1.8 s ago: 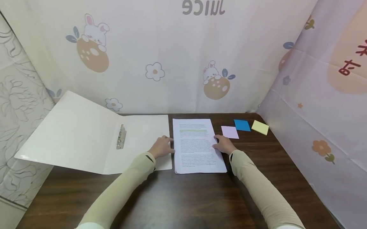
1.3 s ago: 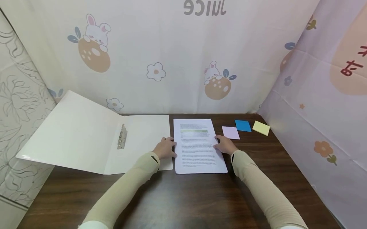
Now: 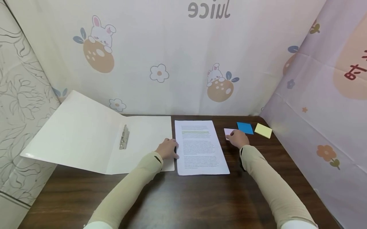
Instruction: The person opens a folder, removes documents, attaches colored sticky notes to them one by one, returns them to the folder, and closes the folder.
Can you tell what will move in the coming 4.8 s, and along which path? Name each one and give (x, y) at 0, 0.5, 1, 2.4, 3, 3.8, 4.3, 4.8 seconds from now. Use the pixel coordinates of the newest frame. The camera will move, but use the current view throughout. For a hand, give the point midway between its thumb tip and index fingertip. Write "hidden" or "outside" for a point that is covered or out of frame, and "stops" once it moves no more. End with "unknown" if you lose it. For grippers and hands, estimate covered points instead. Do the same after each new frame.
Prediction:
pink sticky note pad: (231, 133) (232, 134) (231, 133) (230, 134) (227, 134) (220, 133) (216, 131) (209, 131)
left hand: (183, 153) (184, 153) (183, 153) (184, 153) (183, 151) (183, 149) (184, 146) (184, 139)
right hand: (235, 137) (240, 137) (238, 138) (242, 133) (238, 133) (232, 131) (228, 130) (222, 130)

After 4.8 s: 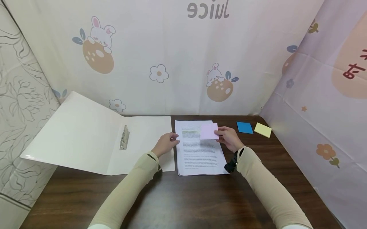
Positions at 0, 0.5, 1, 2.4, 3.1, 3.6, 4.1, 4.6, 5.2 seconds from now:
pink sticky note pad: (209, 131) (203, 132) (195, 135) (189, 141) (189, 144) (187, 149) stops
left hand: (184, 139) (186, 138) (190, 137) (190, 138) (191, 142) (192, 141) (194, 145) (192, 149) (189, 149)
right hand: (221, 130) (215, 131) (208, 133) (200, 138) (191, 148) (195, 145) (196, 144) (197, 144) (202, 140)

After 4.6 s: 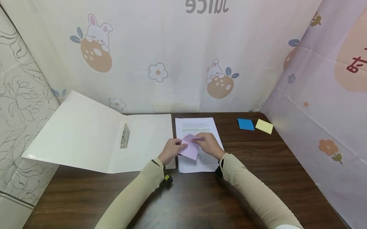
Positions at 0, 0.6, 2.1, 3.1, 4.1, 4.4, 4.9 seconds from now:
pink sticky note pad: (189, 150) (188, 149) (144, 183) (137, 194) (140, 199) stops
single pink sticky note: (192, 139) (194, 134) (205, 128) (202, 131) (201, 131) stops
left hand: (192, 146) (190, 146) (151, 178) (139, 189) (151, 172) (163, 168) (171, 152)
right hand: (198, 142) (202, 138) (212, 130) (208, 132) stops

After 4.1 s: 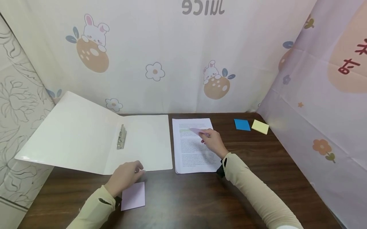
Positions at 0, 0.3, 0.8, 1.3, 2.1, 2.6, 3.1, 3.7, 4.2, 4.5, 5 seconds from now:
single pink sticky note: (198, 132) (197, 132) (195, 132) (193, 134) (188, 140) (185, 142) (183, 144) (182, 141) (184, 140) stops
left hand: (148, 172) (160, 168) (167, 152) (173, 145) (183, 139) (186, 141) (188, 144) (185, 141) (185, 139) stops
right hand: (205, 133) (204, 133) (203, 134) (200, 136) (194, 142) (192, 146) (192, 146) (191, 143) (193, 138) stops

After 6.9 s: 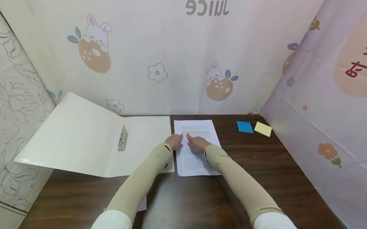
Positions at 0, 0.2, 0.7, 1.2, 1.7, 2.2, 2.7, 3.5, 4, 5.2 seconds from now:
left hand: (188, 141) (189, 141) (186, 141) (188, 141) (189, 140) (187, 141) (186, 143) (182, 144) stops
right hand: (193, 139) (193, 139) (196, 139) (195, 139) (195, 139) (195, 140) (200, 142) (213, 140) (218, 138) (239, 134)

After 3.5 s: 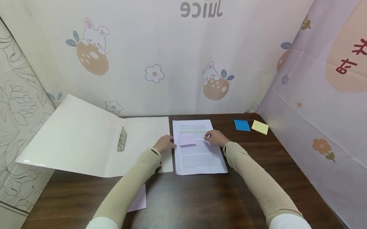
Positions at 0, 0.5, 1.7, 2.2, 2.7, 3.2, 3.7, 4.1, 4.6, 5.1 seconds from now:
right hand: (211, 138) (215, 137) (236, 132) (237, 131) (236, 130) (244, 134) (248, 134) (250, 134) stops

